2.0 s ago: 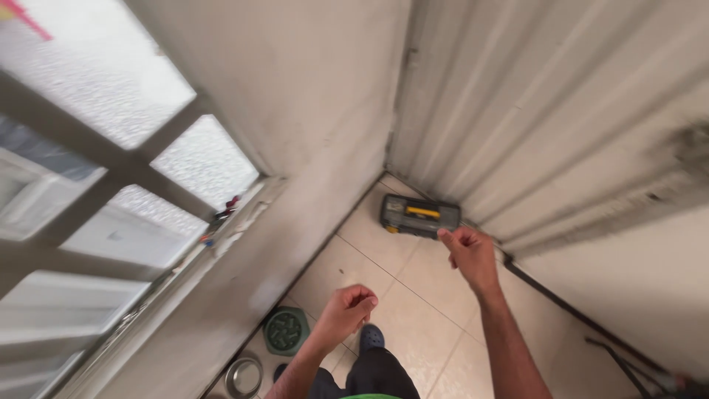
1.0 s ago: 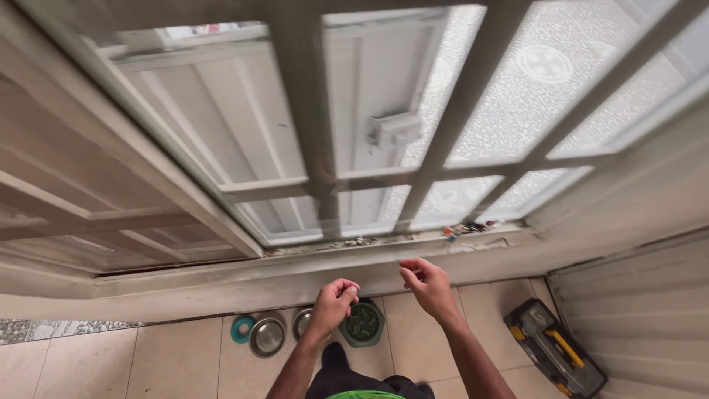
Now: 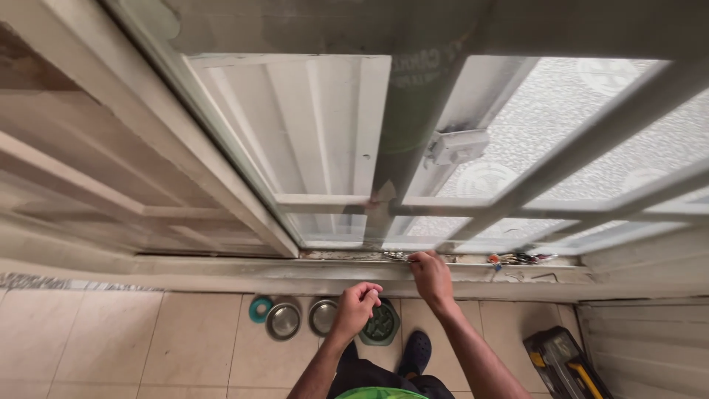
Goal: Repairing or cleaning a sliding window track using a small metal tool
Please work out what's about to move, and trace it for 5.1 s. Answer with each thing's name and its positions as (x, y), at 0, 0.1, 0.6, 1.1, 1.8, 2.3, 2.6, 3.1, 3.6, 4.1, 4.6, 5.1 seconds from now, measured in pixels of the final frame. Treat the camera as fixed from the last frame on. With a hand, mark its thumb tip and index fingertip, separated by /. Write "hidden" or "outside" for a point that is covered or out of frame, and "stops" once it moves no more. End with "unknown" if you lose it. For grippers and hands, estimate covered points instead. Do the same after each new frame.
bunch of silver keys: (395, 256) (395, 256) (415, 268) (423, 270) (422, 269) (417, 268) (418, 264) (418, 265) (416, 268) (416, 264) (425, 269) (369, 317)
left hand: (374, 292)/(382, 293) (370, 291)/(377, 291) (311, 275)/(307, 256) (310, 263)/(310, 259) (321, 273)/(298, 257) (323, 265)/(319, 261) (317, 265)/(317, 257) (310, 263)/(310, 266) (303, 261)/(307, 267) (307, 255)/(312, 254) (313, 258)/(314, 262) outside
right hand: (414, 264)/(409, 259) (415, 263)/(412, 259) (424, 274)/(422, 268) (433, 276)/(432, 270) (432, 275)/(431, 270) (426, 275)/(424, 269) (427, 273)/(426, 267) (428, 273)/(427, 266) (424, 274)/(422, 268) (426, 272)/(423, 265) (435, 276)/(431, 269) (380, 321)/(376, 317)

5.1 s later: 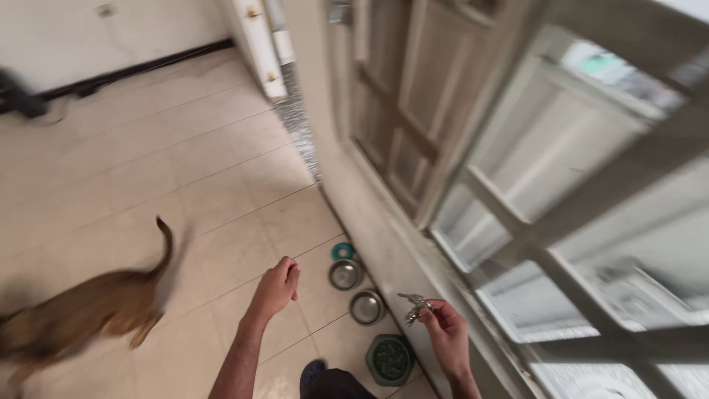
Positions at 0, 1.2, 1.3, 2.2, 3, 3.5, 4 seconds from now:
bunch of silver keys: (417, 306) (274, 303) (280, 301) (310, 306) (344, 231) (345, 115) (345, 27)
silver padlock: (340, 11) (340, 11) (340, 11) (340, 11) (340, 11) (332, 2) outside
left hand: (298, 269)/(296, 277) (249, 300)/(262, 281) (271, 304)/(281, 287) (302, 289)/(298, 297) (311, 115)/(316, 113) (337, 11)/(347, 25) (334, 6)/(339, 22)
right hand: (423, 312)/(423, 307) (269, 310)/(278, 288) (278, 309)/(291, 295) (303, 312)/(301, 296) (346, 214)/(339, 237) (334, 99)/(331, 98) (337, 8)/(339, 3)

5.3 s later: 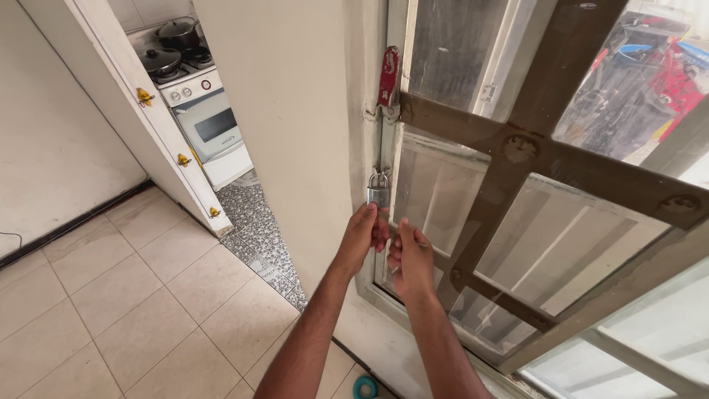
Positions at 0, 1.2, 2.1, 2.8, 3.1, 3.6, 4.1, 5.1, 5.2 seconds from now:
bunch of silver keys: (417, 242) (407, 312) (431, 336) (460, 356) (476, 384) outside outside outside outside
left hand: (372, 205)/(387, 212) (405, 300)/(403, 302) (423, 324)/(425, 329) (466, 374)/(476, 335) (484, 393)/(487, 394) outside outside outside outside
right hand: (405, 221)/(397, 234) (400, 320)/(403, 294) (437, 327)/(440, 327) (466, 355)/(466, 356) (486, 372)/(486, 383) outside outside outside outside

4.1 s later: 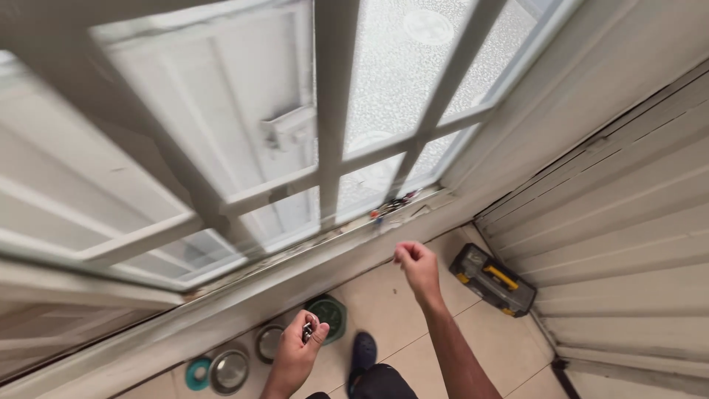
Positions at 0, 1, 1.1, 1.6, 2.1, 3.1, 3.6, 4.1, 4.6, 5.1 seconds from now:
bunch of silver keys: (308, 330) (301, 312) (302, 310) (309, 289) (333, 274) (337, 271) (347, 257) (354, 248) (337, 260) (332, 261)
key ring with orange and blue pieces: (377, 217) (377, 217) (377, 217) (377, 217) (377, 217) (373, 220) (382, 224) (363, 241) (347, 253) (343, 254)
left hand: (325, 326)/(316, 336) (316, 301)/(309, 314) (316, 300)/(310, 311) (321, 279)/(317, 290) (345, 264)/(341, 275) (350, 262)/(343, 272) (361, 249)/(356, 257) (375, 241)/(369, 240) (355, 252)/(355, 256) (349, 253)/(352, 257)
right hand: (398, 251)/(393, 253) (414, 217)/(413, 215) (399, 219)/(396, 217) (375, 221)/(359, 226) (388, 209)/(391, 204) (379, 218)/(377, 214) (382, 222)/(382, 221) (370, 232)/(368, 233) (413, 208)/(410, 205) (410, 212)/(409, 211)

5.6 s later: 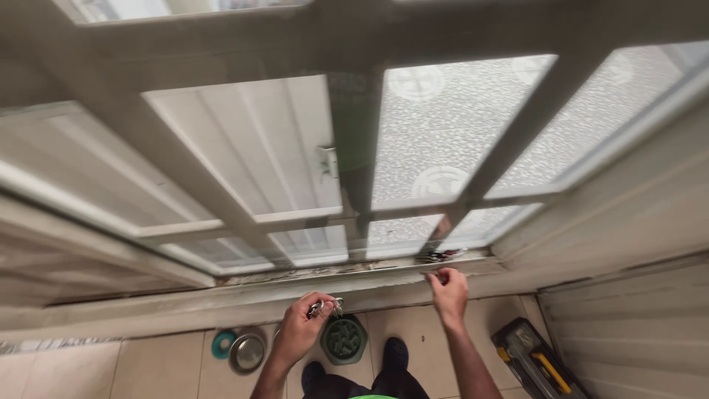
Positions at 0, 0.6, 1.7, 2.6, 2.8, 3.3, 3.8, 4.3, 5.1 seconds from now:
bunch of silver keys: (317, 308) (277, 323) (298, 319) (303, 318) (305, 317) (321, 279) (329, 271) (317, 273) (324, 271)
key ring with orange and blue pieces: (337, 305) (294, 316) (314, 301) (325, 300) (327, 300) (347, 271) (352, 268) (353, 266) (373, 273)
thin L-shaped metal tool: (433, 275) (363, 266) hidden hidden hidden (385, 270) stops
left hand: (332, 303)/(336, 303) (288, 313)/(296, 314) (298, 294)/(313, 293) (300, 322)/(316, 315) (301, 319)/(318, 306) (325, 283)/(325, 275) (323, 267)/(320, 270) (316, 272)/(307, 273) (326, 274)/(323, 278)
right hand: (428, 274)/(437, 274) (355, 267)/(356, 267) (311, 300)/(304, 297) (303, 307)/(314, 301) (309, 307)/(319, 309) (333, 274)/(338, 273) (336, 269)/(340, 267) (336, 271)/(342, 272) (373, 271)/(367, 278)

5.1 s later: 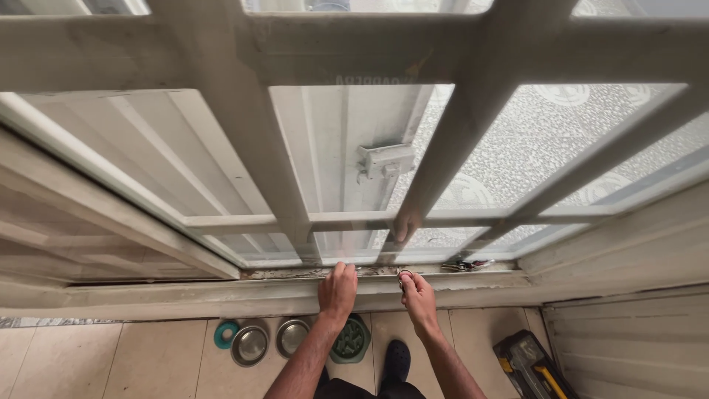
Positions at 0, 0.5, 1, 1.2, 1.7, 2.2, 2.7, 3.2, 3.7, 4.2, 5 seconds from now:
bunch of silver keys: (350, 272) (350, 271) (351, 271) (351, 271) (351, 271) (354, 273) (355, 270) (372, 271) stops
key ring with orange and blue pieces: (403, 278) (403, 293) (418, 288) (424, 291) (424, 290) (427, 291) (426, 294) (418, 297) (388, 287) (362, 297) (344, 272)
left hand: (353, 274)/(350, 279) (365, 273)/(362, 279) (375, 284)/(377, 278) (378, 289)/(385, 272) (382, 288)/(388, 271) (357, 280)/(361, 270) (372, 276)/(380, 276) (387, 276)/(393, 276) (395, 301)/(384, 271) (361, 299)/(365, 284) (330, 269)/(332, 275)
right hand: (404, 276)/(397, 282) (409, 282)/(397, 281) (405, 285)/(402, 286) (413, 287)/(409, 288) (412, 286)/(408, 286) (413, 285)/(409, 286) (415, 292)/(410, 290) (423, 289)/(409, 287) (389, 285)/(380, 285) (358, 292)/(365, 297) (347, 272)/(350, 267)

